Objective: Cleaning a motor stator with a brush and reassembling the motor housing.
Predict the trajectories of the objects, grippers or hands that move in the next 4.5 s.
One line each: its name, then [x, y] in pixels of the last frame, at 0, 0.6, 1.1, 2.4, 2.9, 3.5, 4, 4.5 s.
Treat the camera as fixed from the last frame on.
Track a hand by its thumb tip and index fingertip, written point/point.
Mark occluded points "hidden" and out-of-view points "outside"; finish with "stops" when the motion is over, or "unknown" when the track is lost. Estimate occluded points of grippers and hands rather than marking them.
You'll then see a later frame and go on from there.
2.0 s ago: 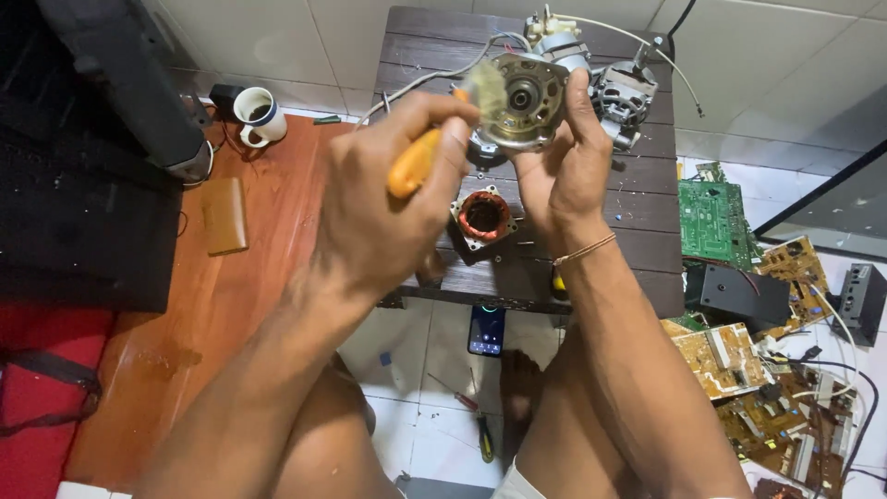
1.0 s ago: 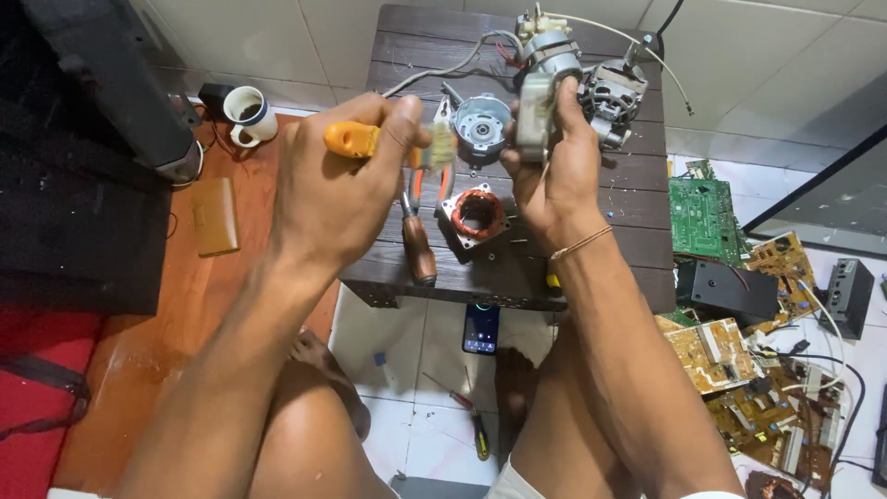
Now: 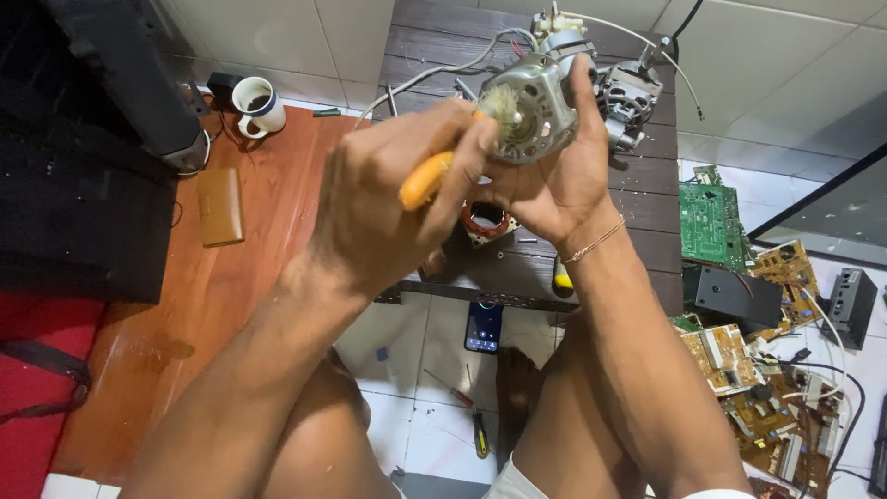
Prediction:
orange-handled paintbrush: [457, 148] [389, 144] [393, 153] [408, 163] [399, 126] [407, 123] [444, 137] [507, 172]
squarish brass-toned motor end cover: hidden [565, 118] [565, 162] [543, 201] stops
round silver motor housing with rod: [502, 122] [502, 122] [502, 122] [515, 113] [550, 76] [595, 80] [635, 120] [790, 104]
left hand: [483, 134]/[477, 134] [434, 105]/[412, 142] [431, 126]/[408, 152] [434, 150]/[424, 173] [445, 95]/[429, 135] [447, 109]/[443, 127] [471, 129]/[467, 126] [502, 177]/[538, 124]
right hand: [587, 65]/[503, 86] [566, 114]/[572, 77] [582, 151]/[575, 127] [524, 124]/[522, 130] [512, 102]/[515, 124] [530, 116]/[554, 117] [588, 82]/[514, 51] [612, 73]/[550, 48]

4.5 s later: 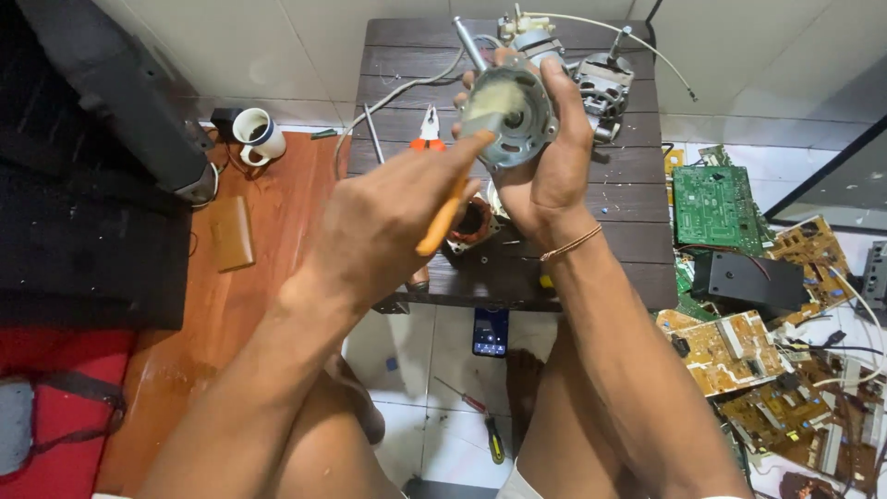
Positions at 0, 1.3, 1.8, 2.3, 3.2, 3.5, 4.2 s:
orange-handled paintbrush: [462, 177] [431, 162] [409, 158] [428, 177] [412, 157] [414, 169] [413, 162]
round silver motor housing with rod: [510, 116] hidden hidden [396, 160] [347, 175] hidden [365, 159]
left hand: [460, 183]/[482, 129] [443, 154]/[457, 142] [421, 141]/[441, 147] [442, 166]/[444, 156] [407, 141]/[435, 152] [406, 150]/[434, 169] [427, 150]/[432, 165]
right hand: [556, 70]/[499, 53] [509, 97]/[472, 67] [509, 111]/[461, 79] [503, 113]/[455, 87] [490, 126]/[453, 97] [527, 103]/[480, 72] [534, 80]/[477, 52]

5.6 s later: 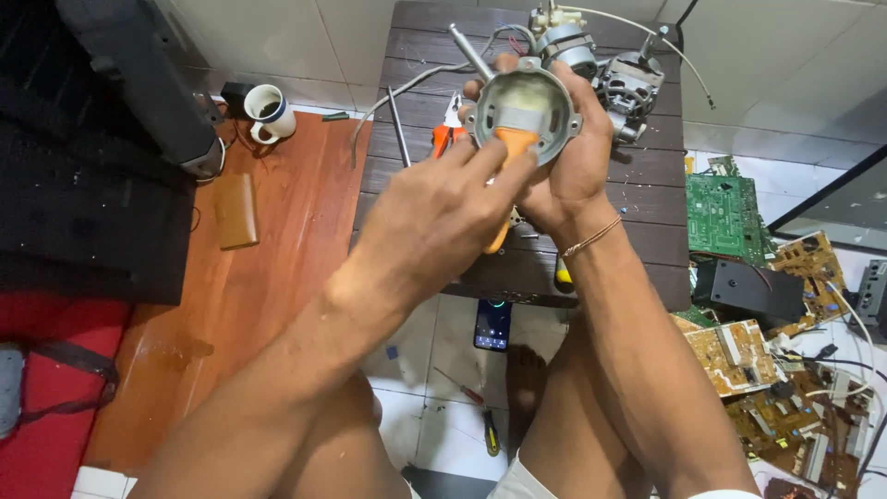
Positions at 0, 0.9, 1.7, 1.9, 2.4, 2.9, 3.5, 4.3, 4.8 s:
orange-handled paintbrush: [513, 155] [487, 163] [457, 142] [481, 159] [491, 158] [492, 167] [502, 209] [500, 209] [446, 227]
round silver motor housing with rod: [524, 115] [533, 120] [528, 128] [524, 131] [532, 125] [532, 128] [502, 137] [510, 125] [564, 99]
left hand: [494, 184]/[514, 153] [498, 163]/[492, 149] [471, 126]/[484, 140] [510, 161]/[515, 151] [506, 169]/[503, 150] [500, 183]/[513, 153] [468, 180]/[475, 181] [474, 168]/[481, 162] [465, 222]/[444, 224]
right hand: [564, 70]/[507, 65] [572, 69]/[507, 62] [567, 71]/[493, 68] [550, 80]/[487, 81] [563, 67]/[492, 78] [569, 67]/[490, 85] [540, 98]/[472, 91] [551, 88]/[490, 78] [635, 57]/[558, 28]

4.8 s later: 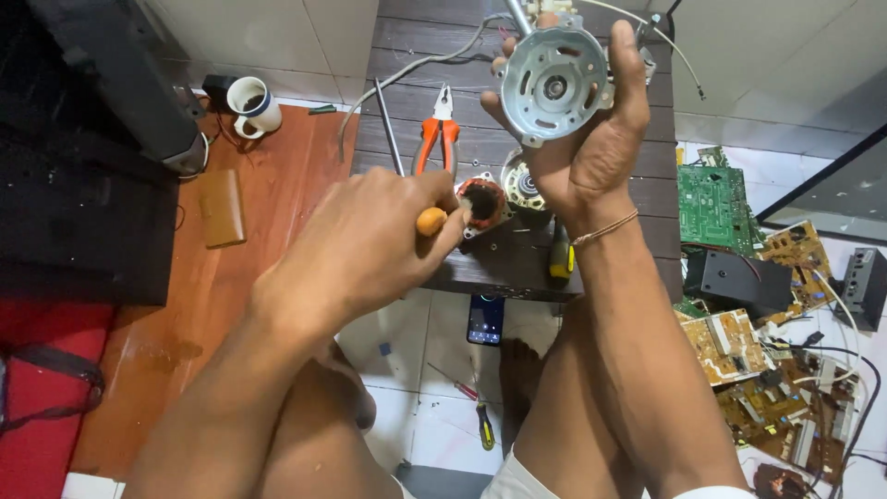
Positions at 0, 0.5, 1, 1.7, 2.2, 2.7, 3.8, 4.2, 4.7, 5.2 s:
orange-handled paintbrush: [432, 220] [456, 170] [461, 154] [385, 103] [393, 111] [414, 140] [347, 125] [385, 134] [418, 126] [451, 148]
round silver motor housing with rod: [554, 86] [551, 103] [555, 103] [533, 93] [518, 94] [498, 113] [546, 62] [603, 63] [591, 81] [558, 94]
left hand: [452, 216]/[431, 218] [481, 175]/[482, 154] [484, 144]/[471, 152] [407, 88]/[404, 88] [415, 98]/[411, 113] [437, 122]/[425, 124] [374, 98]/[365, 132] [401, 145]/[402, 119] [422, 167]/[428, 114] [454, 173]/[453, 138]
right hand: [628, 41]/[547, 11] [599, 63]/[514, 50] [594, 65]/[509, 43] [554, 101]/[503, 66] [515, 100]/[526, 56] [492, 133]/[491, 86] [538, 77]/[585, 55] [597, 74]/[591, 67] [618, 76]/[600, 60] [592, 84]/[571, 62]

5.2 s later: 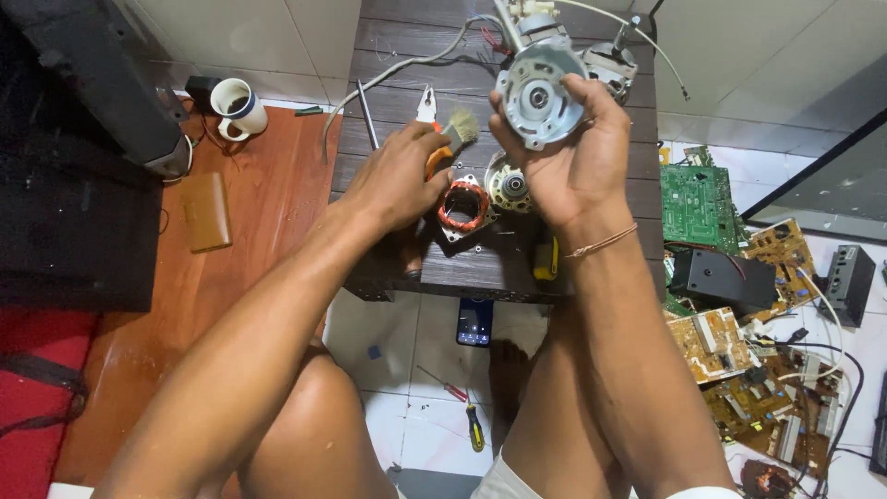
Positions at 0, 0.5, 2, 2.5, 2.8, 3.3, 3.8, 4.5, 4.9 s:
round silver motor housing with rod: [542, 94] [559, 81] [582, 92] [560, 93] [527, 101] [495, 127] [490, 131] [499, 120] [497, 118]
stator with red copper windings: [463, 207] [463, 207] [468, 202] [456, 119] [456, 80] [486, 111] [489, 132] [486, 113] [482, 104]
left hand: [444, 175]/[443, 139] [407, 79]/[416, 87] [458, 240]/[451, 193] [405, 95]/[458, 115] [453, 126]/[459, 110] [484, 179]/[476, 142] [476, 202]/[485, 159] [498, 194]/[477, 147] [512, 175]/[471, 132]
right hand: [574, 84]/[554, 63] [616, 58]/[571, 40] [638, 49]/[604, 42] [613, 50]/[579, 38] [575, 59]/[549, 53] [534, 69]/[492, 76] [535, 74]/[493, 76] [535, 68]/[483, 62] [532, 83]/[494, 51]

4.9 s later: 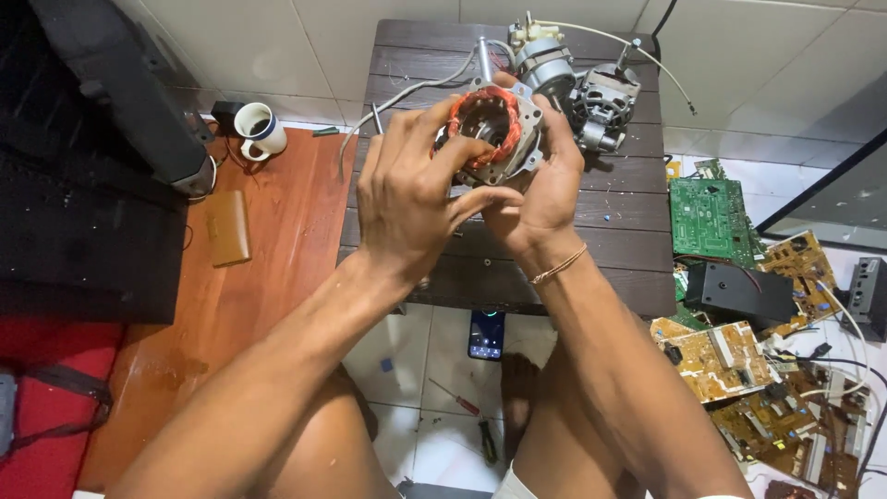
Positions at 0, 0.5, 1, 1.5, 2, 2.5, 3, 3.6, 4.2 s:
round silver motor housing with rod: [504, 140] [506, 143] [501, 150] [501, 154] [500, 168] [499, 164] [503, 158] [494, 156] [580, 118]
stator with red copper windings: [489, 130] [505, 138] [502, 145] [499, 140] [501, 157] [497, 146] [490, 143] [479, 138] [433, 149]
left hand: [519, 195]/[480, 153] [486, 196]/[491, 159] [475, 210]/[482, 175] [465, 209]/[482, 170] [466, 221]/[481, 186] [471, 211]/[481, 168] [514, 203]/[491, 170] [515, 192]/[482, 162] [462, 186]/[436, 168]
right hand: [539, 107]/[502, 77] [549, 101]/[509, 91] [540, 103]/[506, 106] [530, 111]/[497, 102] [527, 124]/[491, 119] [524, 116]/[496, 114] [532, 108]/[500, 101] [529, 113]/[492, 103] [606, 91]/[593, 59]

